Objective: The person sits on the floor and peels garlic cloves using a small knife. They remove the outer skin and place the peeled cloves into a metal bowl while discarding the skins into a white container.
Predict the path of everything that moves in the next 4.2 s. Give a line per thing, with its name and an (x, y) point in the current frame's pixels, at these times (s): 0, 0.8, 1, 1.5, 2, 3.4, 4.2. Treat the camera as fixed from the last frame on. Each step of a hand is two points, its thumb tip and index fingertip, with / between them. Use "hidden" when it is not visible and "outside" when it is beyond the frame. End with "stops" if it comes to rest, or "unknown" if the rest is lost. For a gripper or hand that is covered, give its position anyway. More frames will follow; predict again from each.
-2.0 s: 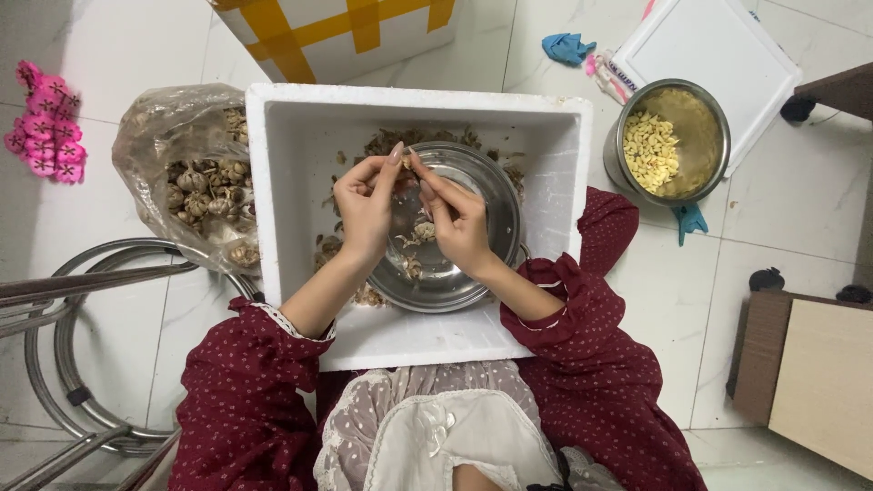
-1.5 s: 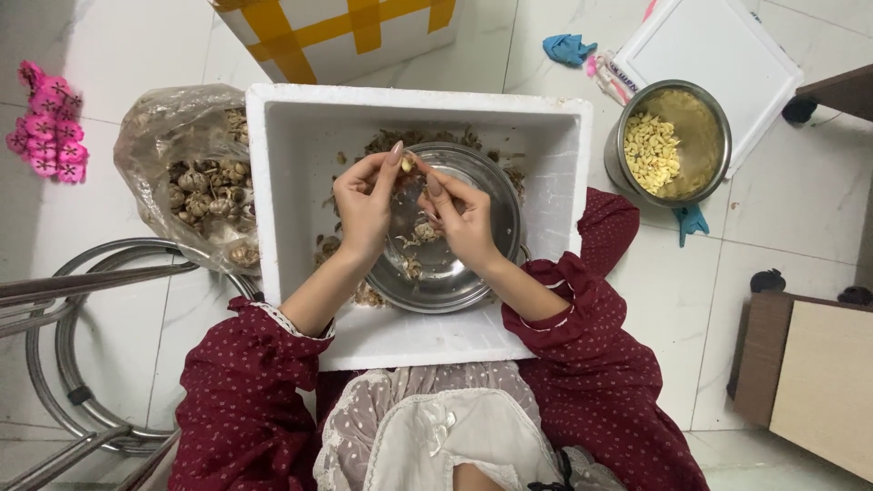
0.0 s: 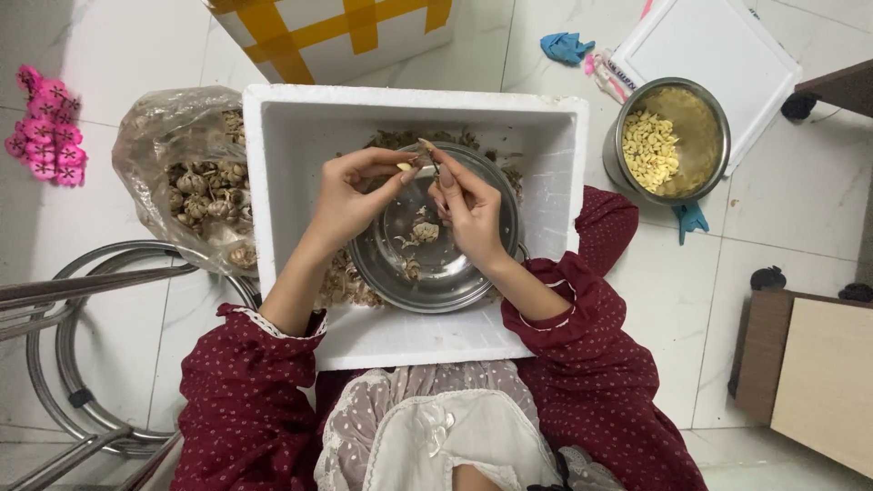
small wooden-handled knife: (435, 172) (445, 161) (447, 165) (440, 160) (447, 164) (484, 168) (753, 123)
garlic clove: (404, 166) (381, 145) (381, 145) (382, 147) (391, 150) hidden hidden
left hand: (411, 174)/(414, 154) (390, 151)/(385, 135) (388, 150)/(385, 136) (392, 152)/(387, 136) (398, 156)/(393, 139) (431, 189)/(425, 148) (447, 194)/(449, 168)
right hand: (447, 171)/(433, 145) (452, 157)/(440, 127) (455, 153)/(440, 128) (445, 161)/(433, 133) (442, 159)/(437, 152) (453, 150)/(454, 145) (737, 110)/(759, 99)

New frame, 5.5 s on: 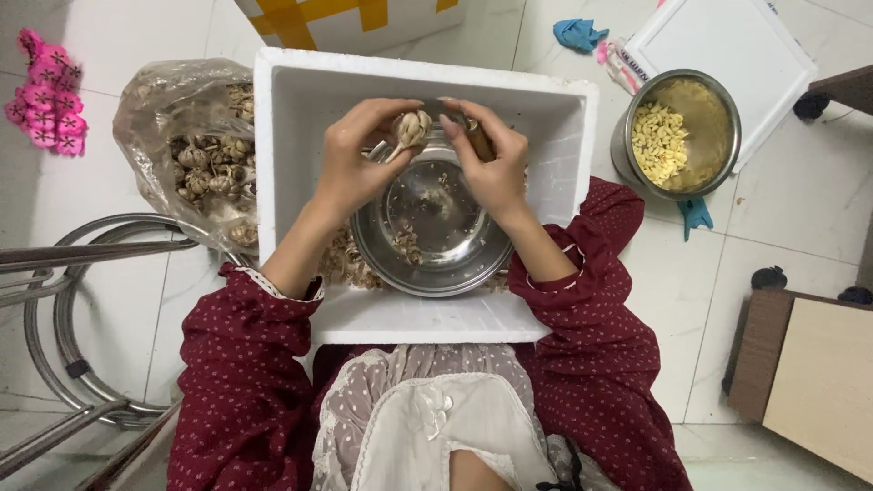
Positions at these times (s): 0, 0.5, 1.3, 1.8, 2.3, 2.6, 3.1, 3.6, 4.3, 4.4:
small wooden-handled knife: (476, 136) (465, 151) (467, 154) (476, 145) (492, 131) (490, 134) (499, 131) (476, 146) (433, 147) (433, 149)
garlic bulb: (411, 130) (428, 147) (425, 160) (424, 155) (428, 170) (442, 202) (432, 220) stops
garlic clove: hidden hidden hidden hidden (455, 127) (453, 134) (458, 137) (447, 144) (409, 130) (411, 132)
left hand: (418, 144)/(417, 101) (434, 184)/(413, 86) (437, 176)/(424, 90) (435, 169)/(419, 90) (435, 190)/(441, 151) (432, 222)/(447, 197) (430, 154)/(424, 123) (439, 159)/(444, 128) (413, 141)/(409, 108) (415, 142)/(411, 115)
right hand: (448, 120)/(449, 98) (431, 154)/(433, 129) (433, 152)/(433, 148) (445, 136)/(435, 138) (462, 119)/(453, 111) (460, 122)/(448, 121) (464, 118)/(464, 111) (450, 139)/(447, 107) (438, 147)/(426, 104) (434, 147)/(419, 105)

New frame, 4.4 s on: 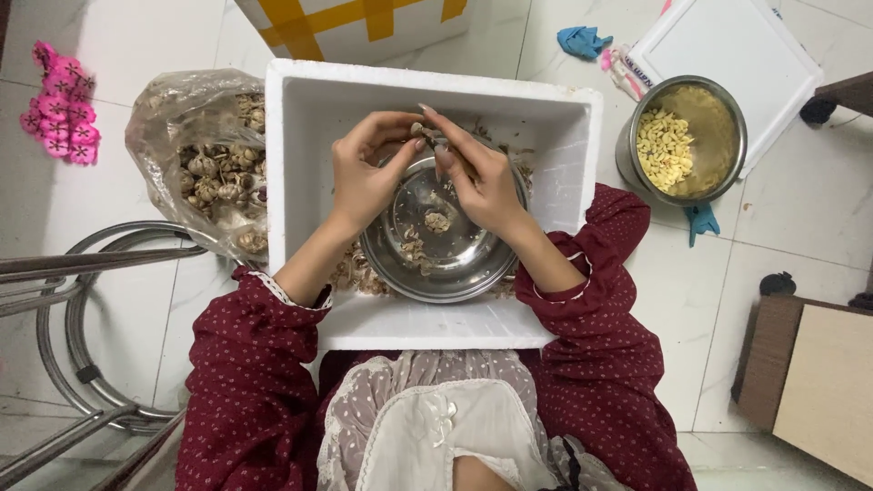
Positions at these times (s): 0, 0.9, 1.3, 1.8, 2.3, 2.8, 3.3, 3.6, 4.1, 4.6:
small wooden-handled knife: (439, 147) (436, 153) (436, 155) (435, 156) (466, 164) (465, 162) (458, 160) stops
garlic clove: (417, 131) (420, 134) (419, 137) (420, 139) (425, 139) (426, 141) (426, 146) (423, 147) (419, 145) (430, 150)
left hand: (421, 140)/(417, 113) (422, 144)/(419, 121) (423, 146)/(419, 126) (423, 149)/(420, 132) (423, 148)/(424, 127) (429, 150)/(426, 129) (426, 157)/(426, 138) (423, 158)/(424, 140) (417, 156)/(417, 137) (427, 162)/(430, 146)
right hand: (440, 146)/(426, 103) (440, 151)/(425, 117) (440, 154)/(423, 118) (439, 154)/(422, 125) (438, 153)/(479, 167) (446, 147)/(482, 181) (441, 153)/(477, 186) stops

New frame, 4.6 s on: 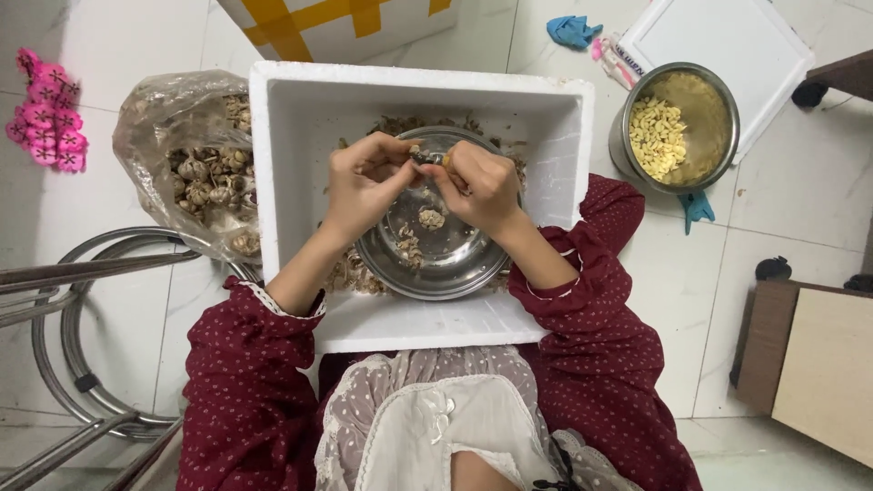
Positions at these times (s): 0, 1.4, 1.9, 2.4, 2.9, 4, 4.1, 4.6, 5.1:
small wooden-handled knife: (442, 160) (427, 155) (426, 154) (421, 158) (420, 157) (418, 158) (418, 158) (421, 159) (429, 162)
right hand: (426, 157)/(461, 187) (423, 157)/(410, 135) (428, 159)/(416, 134) (427, 162)/(411, 139) (425, 160)/(410, 138) (422, 162)/(408, 139) (422, 161)/(408, 138) (426, 157)/(407, 138) (437, 154)/(415, 146)

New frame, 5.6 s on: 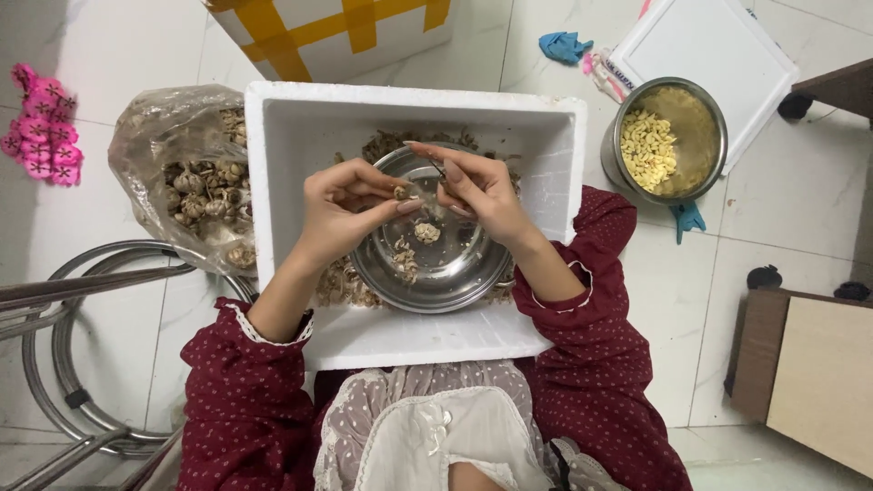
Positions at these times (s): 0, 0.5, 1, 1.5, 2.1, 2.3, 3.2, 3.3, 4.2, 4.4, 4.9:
small wooden-handled knife: (441, 169) (439, 191) (430, 172) (412, 184) (413, 184) (414, 185) (421, 172) (419, 177) (413, 189) (413, 187) (419, 183)
garlic clove: (401, 192) (399, 196) (399, 184) (397, 175) stops
left hand: (406, 203)/(398, 183) (408, 208)/(400, 187) (399, 189)/(397, 169) (392, 181)/(393, 165) (391, 177)/(394, 160) (393, 177)/(397, 163) (397, 176)/(394, 157) stops
right hand: (449, 162)/(418, 143) (443, 170)/(415, 146) (438, 177)/(424, 139) (423, 193)/(407, 166) (422, 188)/(404, 162) (424, 187)/(403, 165) (433, 175)/(419, 152) (430, 180)/(414, 155) (421, 188)/(402, 167) (419, 187)/(399, 165) (431, 178)/(415, 157)

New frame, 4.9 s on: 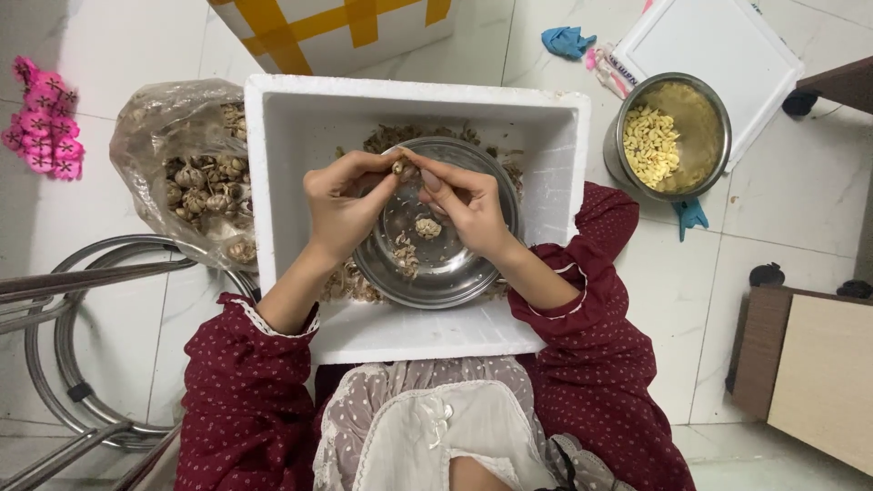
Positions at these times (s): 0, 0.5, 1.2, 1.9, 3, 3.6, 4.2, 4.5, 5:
small wooden-handled knife: (420, 181) (466, 153) (417, 180) (426, 182) (422, 179) (427, 183) (436, 171) (431, 166) (452, 170)
right hand: (433, 176)/(416, 155) (477, 148)/(463, 119) (428, 184)/(408, 161) (441, 177)/(421, 154) (434, 188)/(418, 160) (437, 173)/(417, 153) (446, 165)/(426, 140) (441, 165)/(423, 134) (425, 174)/(434, 170)

